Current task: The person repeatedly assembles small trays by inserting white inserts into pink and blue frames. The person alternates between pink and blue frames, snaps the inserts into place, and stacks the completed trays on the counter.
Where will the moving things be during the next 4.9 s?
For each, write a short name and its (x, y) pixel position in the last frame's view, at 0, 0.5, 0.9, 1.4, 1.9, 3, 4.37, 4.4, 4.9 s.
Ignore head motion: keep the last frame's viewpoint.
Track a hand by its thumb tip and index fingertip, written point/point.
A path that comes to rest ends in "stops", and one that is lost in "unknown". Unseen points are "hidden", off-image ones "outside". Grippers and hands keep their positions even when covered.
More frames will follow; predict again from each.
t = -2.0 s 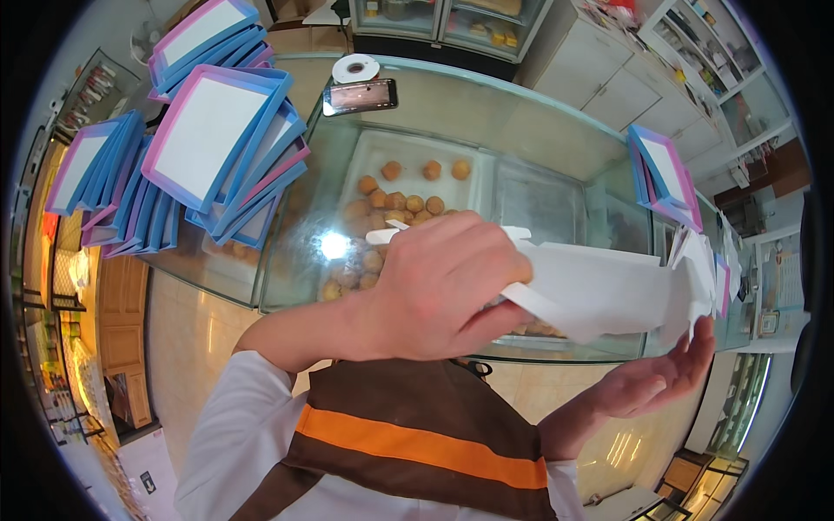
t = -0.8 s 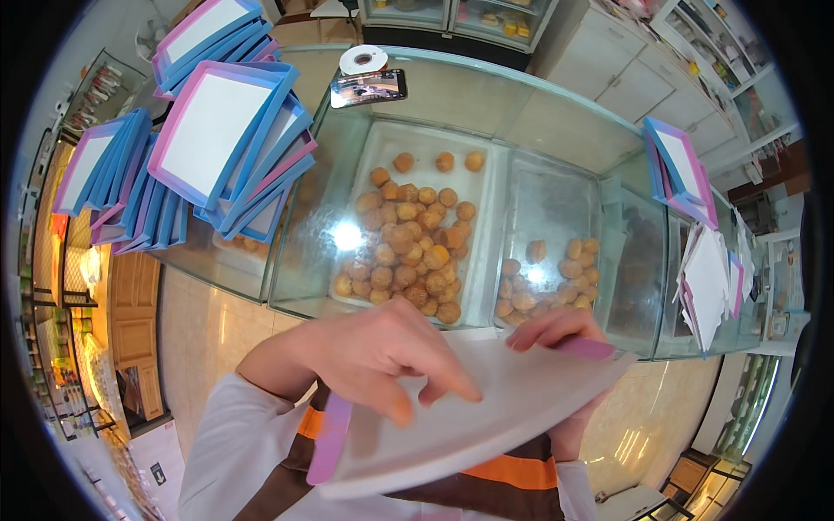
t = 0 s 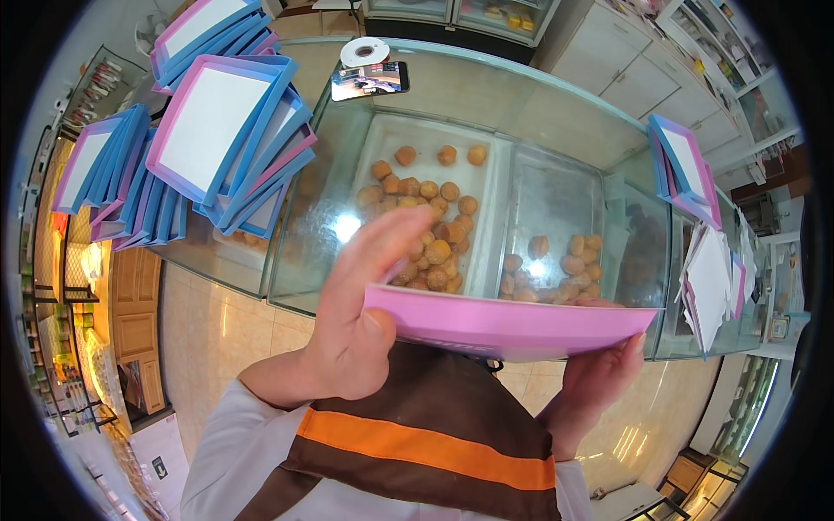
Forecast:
pink and blue cardboard tray: (508, 326) (503, 310) (503, 321) (507, 314) (508, 297) (501, 302) (464, 228) (464, 228) (459, 222)
left hand: (399, 325)/(405, 210) (373, 297)/(330, 262) (383, 322)/(348, 256) (387, 299)/(383, 254) (393, 263)/(388, 232) (371, 295)/(379, 272) (409, 302)/(407, 297) (407, 306)/(404, 300) (389, 293)/(389, 285)
right hand: (649, 333)/(594, 309) (632, 332)/(619, 315) (646, 377)/(617, 341) (657, 355)/(631, 332) (643, 336)/(627, 318) (638, 324)/(613, 321) (509, 298)/(508, 290) (510, 298)/(508, 289) (511, 305)/(491, 277)

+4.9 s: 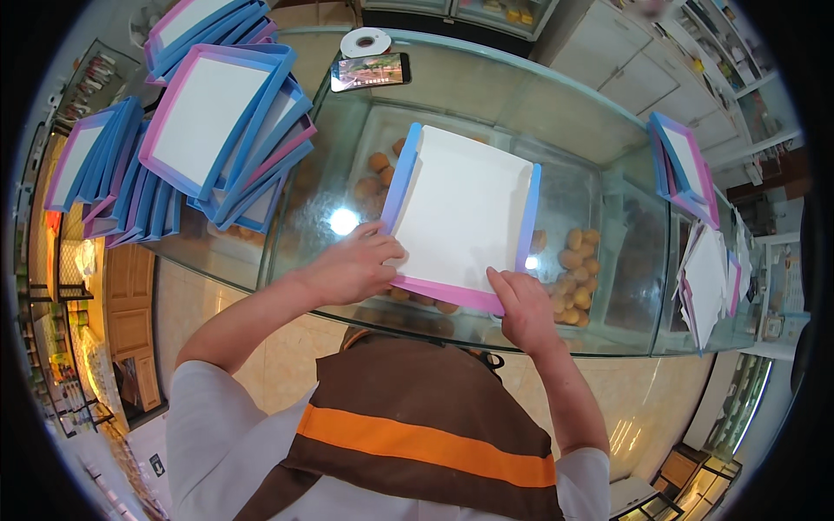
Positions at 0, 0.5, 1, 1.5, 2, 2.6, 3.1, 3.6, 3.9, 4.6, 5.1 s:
pink and blue cardboard tray: (461, 216) (458, 203) (460, 207) (460, 208) (515, 229) (501, 277) (497, 287) stops
left hand: (390, 288)/(390, 280) (475, 309)/(478, 299) (475, 311)/(478, 297) (483, 310)/(480, 306) (495, 297)/(476, 287) (413, 248)/(432, 207) (389, 237)/(403, 213) (400, 236)/(401, 239) (399, 241)/(420, 226) (404, 238)/(408, 239) (397, 240)/(405, 245)
right hand: (512, 301)/(493, 273) (507, 301)/(492, 268) (492, 322)/(492, 290) (493, 313)/(503, 298) (543, 299)/(583, 263) (609, 305)/(590, 268) (615, 307)/(589, 280) (608, 303)/(592, 301) (604, 311)/(588, 300) (597, 318)/(582, 305) (587, 320)/(581, 290)

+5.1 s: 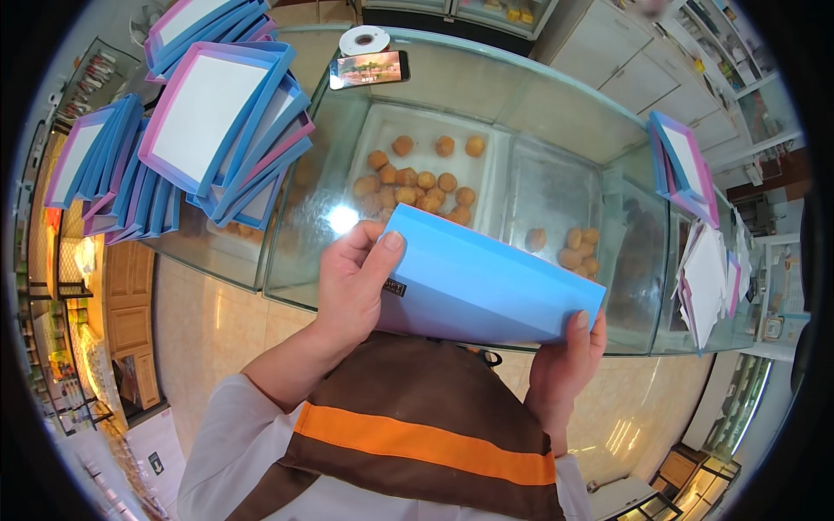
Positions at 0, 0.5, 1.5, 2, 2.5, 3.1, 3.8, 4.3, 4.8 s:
pink and blue cardboard tray: (491, 280) (468, 252) (493, 234) (479, 244) (479, 236) (486, 241) (485, 240) (486, 237) (499, 237)
left hand: (393, 236)/(401, 242) (389, 299)/(392, 301) (424, 298)/(423, 291) (419, 302)/(427, 281) (448, 335)/(460, 311) (457, 337)/(466, 316) (461, 337)/(472, 316) (463, 335)/(461, 320) (443, 308)/(435, 304)
right hand: (585, 318)/(578, 287) (502, 338)/(500, 333) (450, 300)/(448, 294) (503, 321)/(488, 304) (474, 327)/(477, 319) (478, 331)/(485, 321) (478, 332)/(488, 325) (477, 332)/(480, 322) (531, 306)/(534, 300)

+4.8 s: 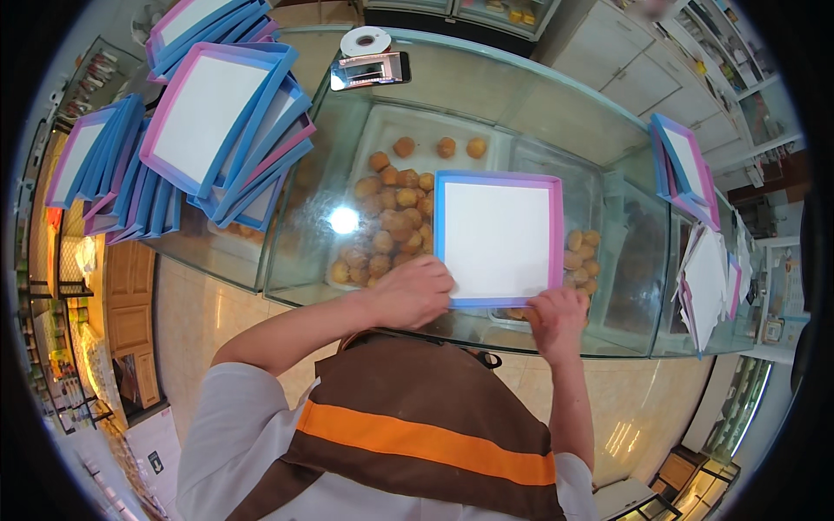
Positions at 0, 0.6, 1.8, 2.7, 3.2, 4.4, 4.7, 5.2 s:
pink and blue cardboard tray: (499, 240) (474, 226) (484, 230) (478, 227) (461, 221) (716, 159) (693, 164) (693, 164)
left hand: (443, 310)/(435, 306) (429, 288)/(428, 282) (422, 274)/(419, 272) (443, 306)/(444, 301) (424, 288)/(419, 286) (371, 291)/(363, 255) stops
right hand: (532, 309)/(534, 303) (483, 321)/(486, 317) (506, 318)/(502, 314) (463, 317)/(475, 305) (491, 307)/(492, 305) (707, 209)/(708, 211) (700, 201)/(707, 202) (672, 293)/(688, 301)

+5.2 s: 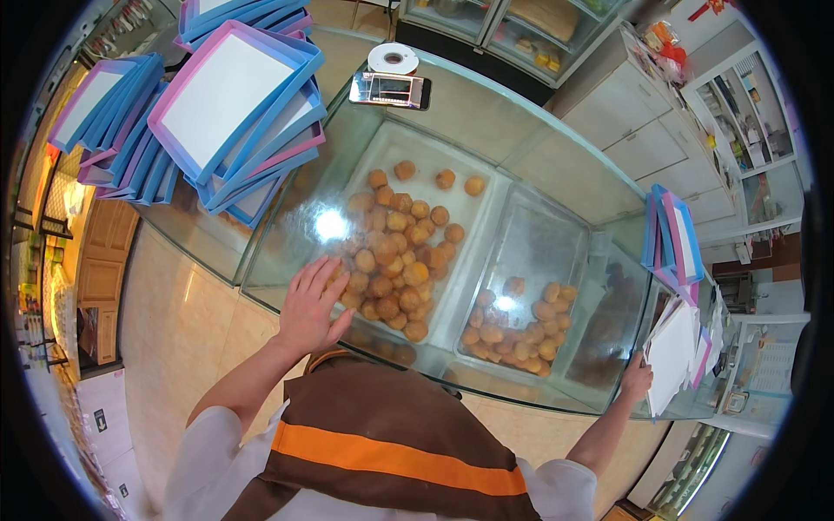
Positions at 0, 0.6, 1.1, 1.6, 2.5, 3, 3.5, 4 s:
flat tray blank, white inside and pink-blue outside: (670, 354) (670, 352) (672, 352) (671, 351) (694, 390) (750, 358) (512, 217) (474, 265)
left hand: (349, 311)/(345, 276) (348, 310)/(345, 275) (351, 309)/(346, 274) (350, 309)/(346, 275) (351, 308)/(346, 275) (351, 309)/(346, 275) (425, 309)/(445, 284) (403, 289)/(396, 285)
right hand: (637, 356)/(652, 366) (634, 365)/(645, 365) (644, 368)/(645, 370) (646, 371)/(646, 372) (700, 415)/(704, 416) (734, 426)/(738, 426) (520, 337)/(516, 326) (426, 345)/(435, 331)

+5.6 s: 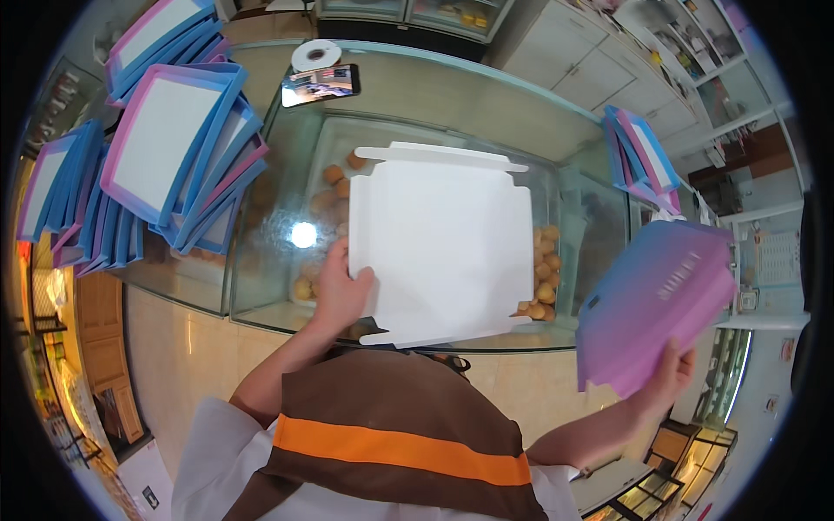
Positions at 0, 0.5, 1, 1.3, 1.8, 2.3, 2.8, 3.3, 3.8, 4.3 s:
flat tray blank, white inside and pink-blue outside: (440, 245) (429, 243) (427, 240) (426, 242) (434, 318) (455, 345) (457, 329) (448, 312) (445, 307) (448, 295)
flat tray blank, white inside and pink-blue outside: (654, 306) (697, 286) (610, 293) stops
left hand: (367, 272)/(360, 244) (357, 262)/(341, 224) (364, 265)/(362, 241) (381, 288)/(377, 228) (246, 329)/(313, 230) (311, 346)/(334, 261) (324, 349)/(333, 251) (323, 312)/(303, 298) (328, 304)/(323, 282) (325, 295)/(327, 228)
right hand: (667, 331)/(663, 327) (643, 314)/(645, 311) (547, 305)/(584, 276) (469, 329)/(508, 312) (594, 321)/(559, 289) (606, 337)/(539, 278) (607, 323)/(566, 287) (588, 323)/(571, 318) (583, 319)/(558, 314) (584, 314)/(566, 281)

